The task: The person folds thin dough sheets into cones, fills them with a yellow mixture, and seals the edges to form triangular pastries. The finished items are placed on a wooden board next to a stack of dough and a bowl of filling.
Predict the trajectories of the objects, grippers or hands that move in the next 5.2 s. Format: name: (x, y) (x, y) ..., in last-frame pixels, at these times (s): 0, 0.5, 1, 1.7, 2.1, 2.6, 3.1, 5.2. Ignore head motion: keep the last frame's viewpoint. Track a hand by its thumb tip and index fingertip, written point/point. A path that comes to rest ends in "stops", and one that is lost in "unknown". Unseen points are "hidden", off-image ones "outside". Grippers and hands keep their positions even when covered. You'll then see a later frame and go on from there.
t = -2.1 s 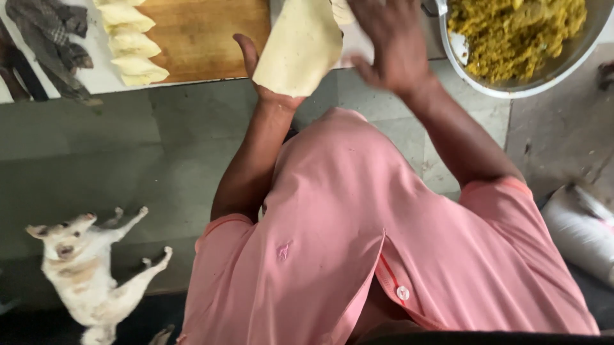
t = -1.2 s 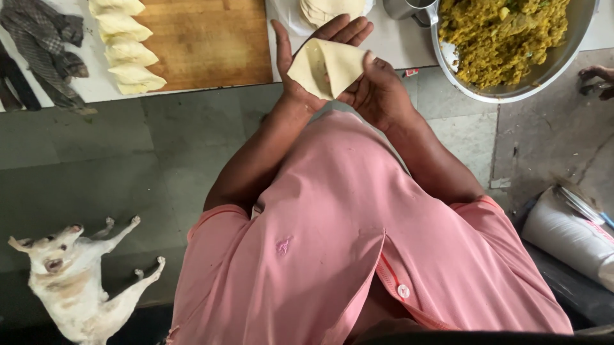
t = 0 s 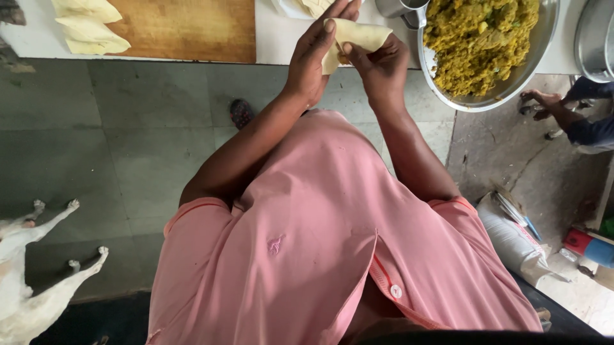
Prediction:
dough sheet folded into a samosa: (355, 38) (338, 15) (346, 16) (369, 43) (362, 39) (347, 44) (350, 46) (368, 40)
left hand: (328, 24)/outside (288, 2)/outside (328, 3)/outside (359, 32)/(368, 18) (350, 14)/(359, 3) (336, 18)/(344, 9) (352, 83)/(354, 54) (374, 80)/(375, 41)
right hand: (347, 45)/(353, 35) (336, 34)/(338, 27) (373, 44)/(343, 29) (364, 41)/(362, 31) (361, 28)/(353, 24) (360, 43)/(352, 40) (349, 72)/(346, 62) (449, 63)/(447, 56)

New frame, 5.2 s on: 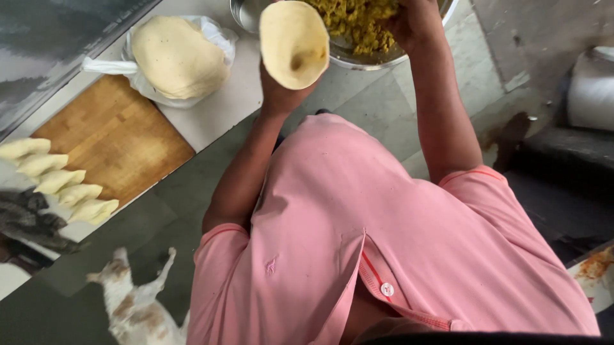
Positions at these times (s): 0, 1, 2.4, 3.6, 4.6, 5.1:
dough sheet folded into a samosa: (294, 44) (312, 20) (303, 43) (318, 44) (320, 51) (266, 91)
left hand: (325, 69)/(299, 41) (341, 35)/(299, 0) (334, 52)/(283, 18) (344, 59)/(289, 19) (347, 71)/(286, 28) (300, 102)/(230, 79)
right hand: outside (307, 47)/(310, 12) (341, 41)/(341, 36) (377, 25)/(370, 15) (326, 85)/(318, 58) (297, 72)/(286, 49)

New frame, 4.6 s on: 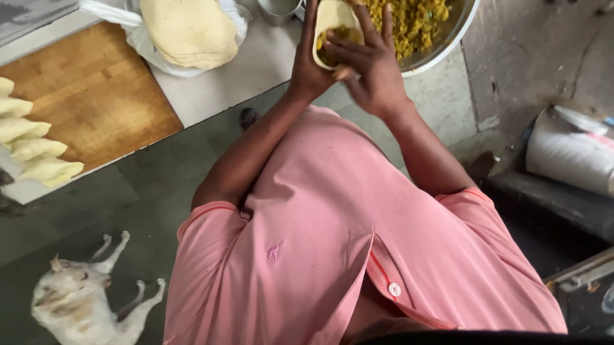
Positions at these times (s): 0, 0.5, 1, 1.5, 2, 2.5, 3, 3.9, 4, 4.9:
dough sheet folded into a samosa: (337, 34) (274, 61) (257, 72) (244, 69) (230, 70) (243, 67) (241, 53) (253, 100) (249, 93) (269, 94)
left hand: (357, 61)/outside (305, 82)/(240, 37) (289, 98)/(253, 55) (276, 86)/(240, 56) (260, 87)/(236, 63) (258, 81)/(245, 60) (252, 67)/(221, 43) (267, 100)/(255, 85) (273, 104)/(232, 80) (293, 98)/(222, 56)
right hand: (344, 63)/(337, 38) (316, 44)/(306, 21) (299, 11)/outside (273, 123)/(253, 88) (280, 83)/(264, 53) (260, 76)/(247, 65) (259, 61)/(242, 52) (268, 83)/(258, 78) (271, 77)/(264, 73) (275, 118)/(262, 87)

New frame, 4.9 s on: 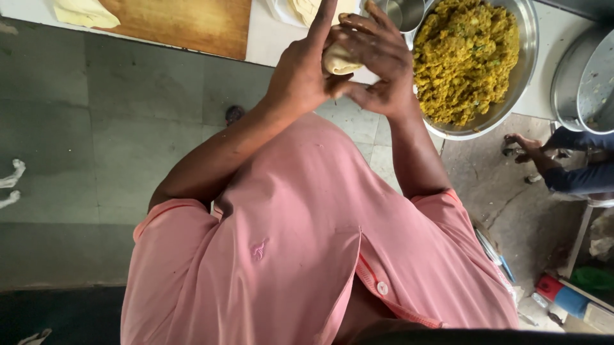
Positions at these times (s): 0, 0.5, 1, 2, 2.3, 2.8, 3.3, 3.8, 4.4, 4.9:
dough sheet folded into a samosa: (341, 58) (336, 59) (331, 60) (326, 46) (274, 31) (299, 22) (266, 30) (245, 108) outside outside
left hand: (350, 76)/outside (335, 69)/outside (345, 75)/outside (294, 25)/outside outside outside outside (176, 87)/(225, 63) (83, 159)/(86, 155) (76, 176)/(83, 175)
right hand: (335, 82)/(338, 47) (319, 79)/(328, 51) (335, 57)/(333, 40) (338, 42)/(338, 33) (293, 39)/(302, 16) (393, 38)/outside outside (244, 125)/(227, 95) outside unknown

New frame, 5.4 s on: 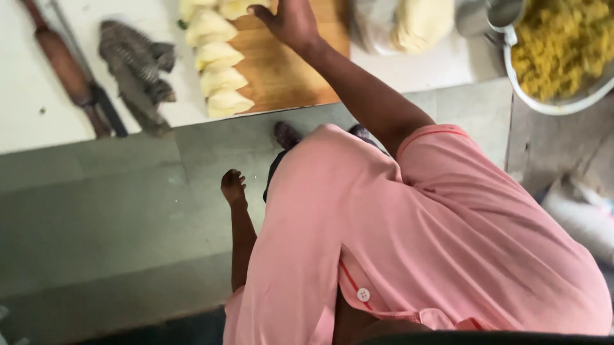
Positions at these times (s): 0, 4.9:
left hand: (234, 161)/(234, 160) (336, 103)/(336, 100)

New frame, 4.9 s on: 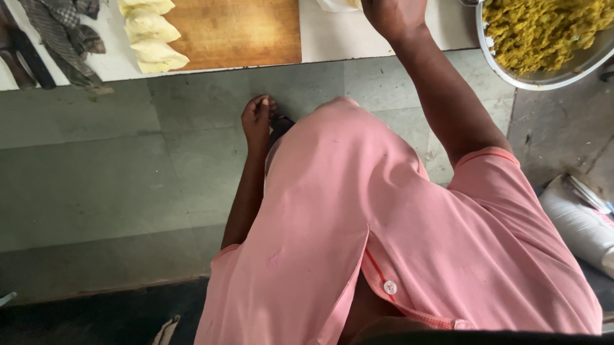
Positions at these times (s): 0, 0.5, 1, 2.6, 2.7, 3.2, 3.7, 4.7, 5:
half-round dough sheet: hidden hidden hidden (387, 28) (392, 32) (453, 61) (453, 85) (336, 55) (330, 57)
half-round dough sheet: hidden hidden hidden (364, 27) (354, 28) (331, 9) hidden hidden hidden
left hand: (265, 101)/(268, 97) (276, 99)/(278, 96) (337, 50)/(341, 41) (357, 17)/(380, 7) (337, 14)/(366, 4) outside outside (297, 23)/(357, 17) (282, 29)/(343, 19)

